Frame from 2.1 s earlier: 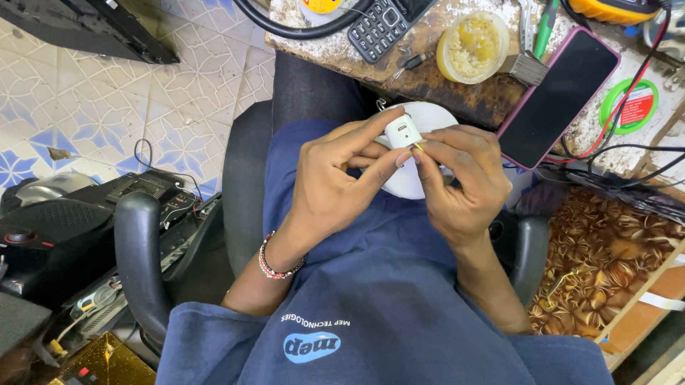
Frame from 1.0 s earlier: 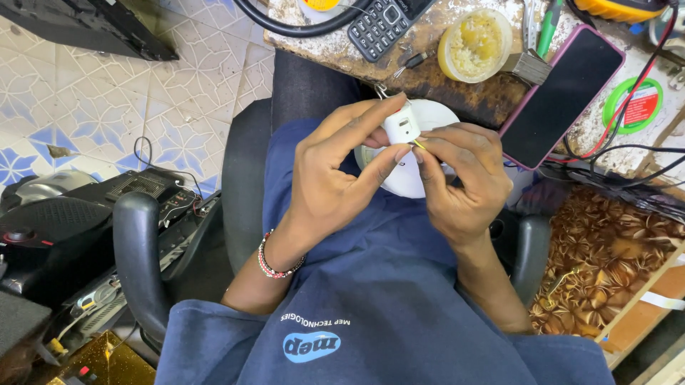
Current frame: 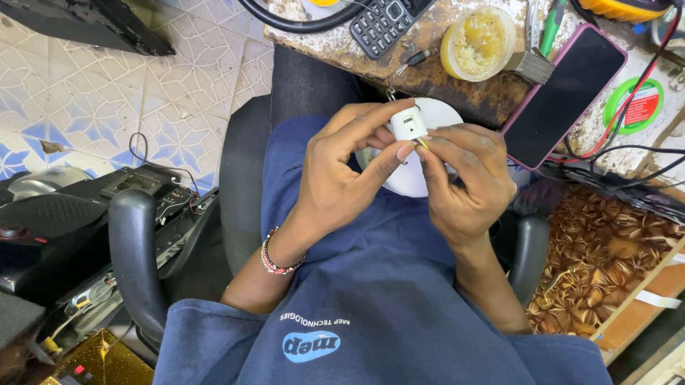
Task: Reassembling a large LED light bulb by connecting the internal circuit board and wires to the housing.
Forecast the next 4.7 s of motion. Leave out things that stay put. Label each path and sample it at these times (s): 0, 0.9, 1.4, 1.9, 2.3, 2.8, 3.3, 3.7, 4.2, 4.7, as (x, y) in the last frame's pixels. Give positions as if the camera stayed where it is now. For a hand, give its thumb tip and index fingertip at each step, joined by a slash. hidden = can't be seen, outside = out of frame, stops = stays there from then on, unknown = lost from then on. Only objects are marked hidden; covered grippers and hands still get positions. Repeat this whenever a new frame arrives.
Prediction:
small white bulb cap with hook and red button: (408, 124) (408, 123) (413, 128) (406, 124) (406, 124) (410, 129) (409, 133) (410, 139) (409, 130) (422, 120)
left hand: (411, 146)/(410, 105) (410, 146)/(409, 105) (413, 152)/(412, 110) (402, 142)/(407, 111) (399, 137)/(404, 112) (407, 141)/(410, 113) (406, 143)/(408, 116) (405, 151)/(408, 121) (408, 137)/(408, 114) (420, 131)/(425, 102)
right hand: (419, 142)/(425, 142) (422, 139)/(428, 142) (428, 141)/(431, 142) (417, 138)/(425, 139) (419, 137)/(426, 138) (422, 141)/(433, 145) (422, 142)/(431, 147) (426, 145)/(432, 146) (422, 140)/(430, 143) (436, 138)/(439, 147)

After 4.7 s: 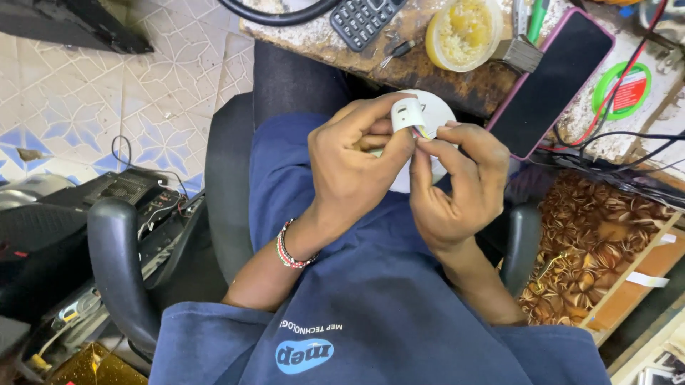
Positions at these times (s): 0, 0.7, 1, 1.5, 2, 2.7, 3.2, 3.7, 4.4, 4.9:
small white bulb cap with hook and red button: (407, 115) (416, 117) (414, 116) (401, 112) (340, 127) (345, 127) (350, 121) (355, 123) stops
green and black screwdriver: (538, 16) (538, 16) (538, 16) (538, 16) outside (445, 56) (450, 65) (454, 122) (454, 126) (476, 168)
left hand: (405, 128)/(408, 97) (412, 129)/(416, 102) (410, 128)/(416, 101) (401, 124)/(405, 106) (341, 127)/(347, 126) (345, 128)/(368, 113) (348, 125)/(365, 79) (356, 128)/(368, 74) (360, 127)/(375, 79) (362, 130)/(372, 75)
right hand: (422, 134)/(425, 143) (434, 133)/(440, 143) (428, 133)/(430, 144) (580, 24)/(577, 24) (554, 30)/(559, 46) (467, 66)/(465, 58) (474, 73)/(474, 65) (477, 136)/(482, 135) (476, 139)/(483, 134) (491, 181)/(505, 179)

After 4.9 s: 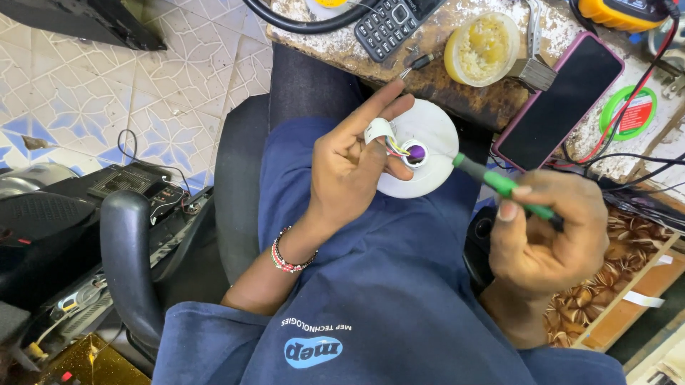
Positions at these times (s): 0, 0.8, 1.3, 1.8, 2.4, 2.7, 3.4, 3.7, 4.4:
large white LED bulb housing: (417, 150) (417, 150) (417, 150) (417, 150) (417, 150) (417, 150) (417, 150) (417, 150) (431, 152)
small white bulb cap with hook and red button: (379, 133) (384, 143) (385, 143) (384, 141) (385, 142) (384, 142) (386, 141) (401, 151) hidden
green and black screwdriver: (495, 180) (440, 205) (436, 203) (436, 201) (443, 193) (444, 191) (448, 194) (470, 191) (518, 171)
left hand: (383, 138)/(396, 85) (384, 149)/(390, 97) (389, 146)/(387, 94) (387, 163)/(392, 96) (394, 161)/(392, 100) (393, 162)/(396, 103) (393, 161)/(400, 106) (404, 170)/(398, 100) (407, 159)/(453, 134)
right hand: (508, 193)/(520, 192) (450, 237)/(453, 230) (441, 236)/(445, 223) (442, 232)/(451, 217) (462, 214)/(460, 209) (464, 205)/(468, 205) (455, 211)/(465, 194) (505, 196)/(476, 208) (551, 180)/(519, 167)

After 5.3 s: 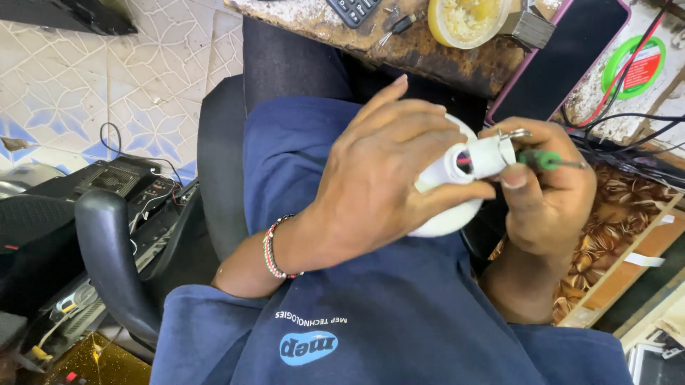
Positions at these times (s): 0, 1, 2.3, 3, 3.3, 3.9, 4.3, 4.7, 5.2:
large white LED bulb housing: (444, 187) (425, 198) (364, 186) (373, 197) (375, 196) (379, 189) (395, 196) (414, 197) (421, 197)
small white bulb cap with hook and red button: (490, 156) (465, 147) (344, 106) (360, 119) (362, 118) (369, 108) (396, 121) (416, 126) (422, 129)
green and black screwdriver: (544, 160) (493, 151) (454, 88) (468, 127) (463, 128) (453, 133) (509, 203) (519, 201) (517, 198)
left hand: (486, 195)/(463, 142) (465, 170)/(439, 168) (333, 126)/(354, 57) (351, 135)/(387, 88) (355, 134)/(387, 85) (360, 128)/(376, 65) (388, 140)/(416, 120) (414, 144)/(432, 124) (422, 147)/(437, 136)
right hand: (508, 167)/(493, 138) (490, 165)/(460, 122) (463, 97)/(475, 86) (478, 132)/(488, 124) (472, 133)/(482, 125) (463, 140)/(471, 136) (520, 212)/(532, 202) (526, 208)/(537, 201) (526, 204)/(538, 198)

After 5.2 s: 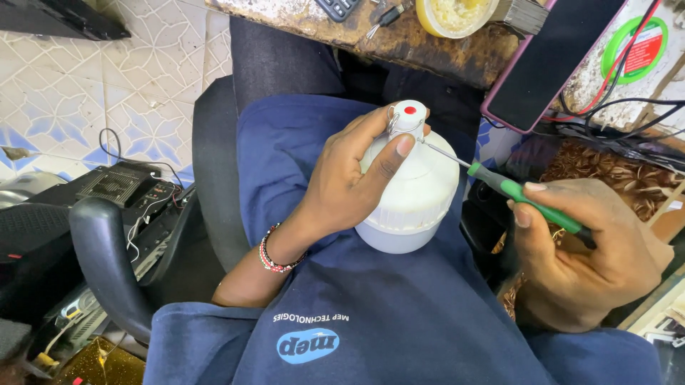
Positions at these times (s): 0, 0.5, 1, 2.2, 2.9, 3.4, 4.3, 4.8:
large white LED bulb housing: (410, 190) (422, 193) (420, 194) (433, 197) (437, 198) (431, 198) (349, 187) (345, 187)
small white bulb cap with hook and red button: (409, 119) (429, 126) (424, 127) (435, 134) (434, 134) (427, 133) (330, 112) (323, 107)
green and black screwdriver: (511, 187) (534, 200) (525, 199) (530, 197) (527, 193) (525, 193) (454, 57) (480, 134)
left hand: (408, 138)/(426, 126) (431, 149)/(426, 143) (432, 157)/(427, 120) (443, 162)/(435, 130) (444, 162)/(437, 131) (444, 164)/(436, 134) (349, 128)/(340, 111) (310, 113)/(350, 101)
right hand: (519, 193)/(532, 187) (544, 207)/(559, 193) (522, 220)/(561, 213) (550, 197)/(559, 200) (540, 199)/(556, 202) (529, 201)/(541, 197) (444, 59)/(455, 46) (477, 139)/(501, 125)

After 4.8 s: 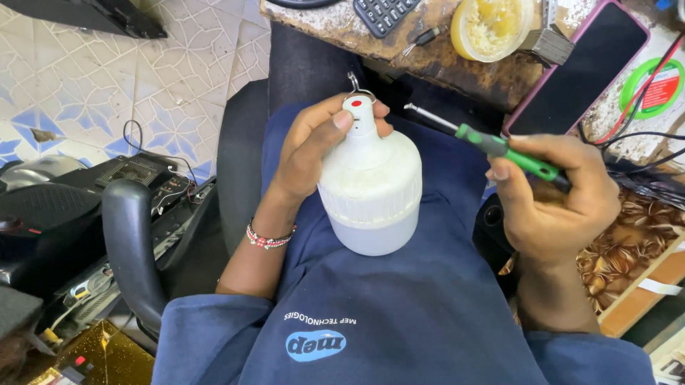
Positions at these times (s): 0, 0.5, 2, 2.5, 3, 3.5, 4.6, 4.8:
large white LED bulb housing: (370, 187) (380, 190) (378, 192) (382, 195) (397, 205) (410, 213) (434, 212) (434, 211)
small white bulb cap with hook and red button: (359, 112) (384, 117) (388, 117) (392, 120) (406, 135) (416, 150) (440, 155) (439, 155)
green and black screwdriver: (501, 150) (506, 177) (483, 176) (486, 185) (500, 200) (510, 214) (519, 221) (511, 223)
left hand: (347, 116)/(382, 110) (385, 137)/(395, 108) (393, 138)/(400, 108) (398, 142)/(400, 109) (410, 163)/(411, 122) (420, 176)/(419, 134) (438, 178)/(441, 141) (438, 178)/(443, 140)
right hand: (498, 154)/(521, 143) (505, 184)/(528, 170) (480, 182)/(500, 172) (483, 188)/(502, 182) (495, 214)/(518, 214) (508, 235)/(536, 205) (532, 235)/(532, 226) (508, 239)/(524, 232)

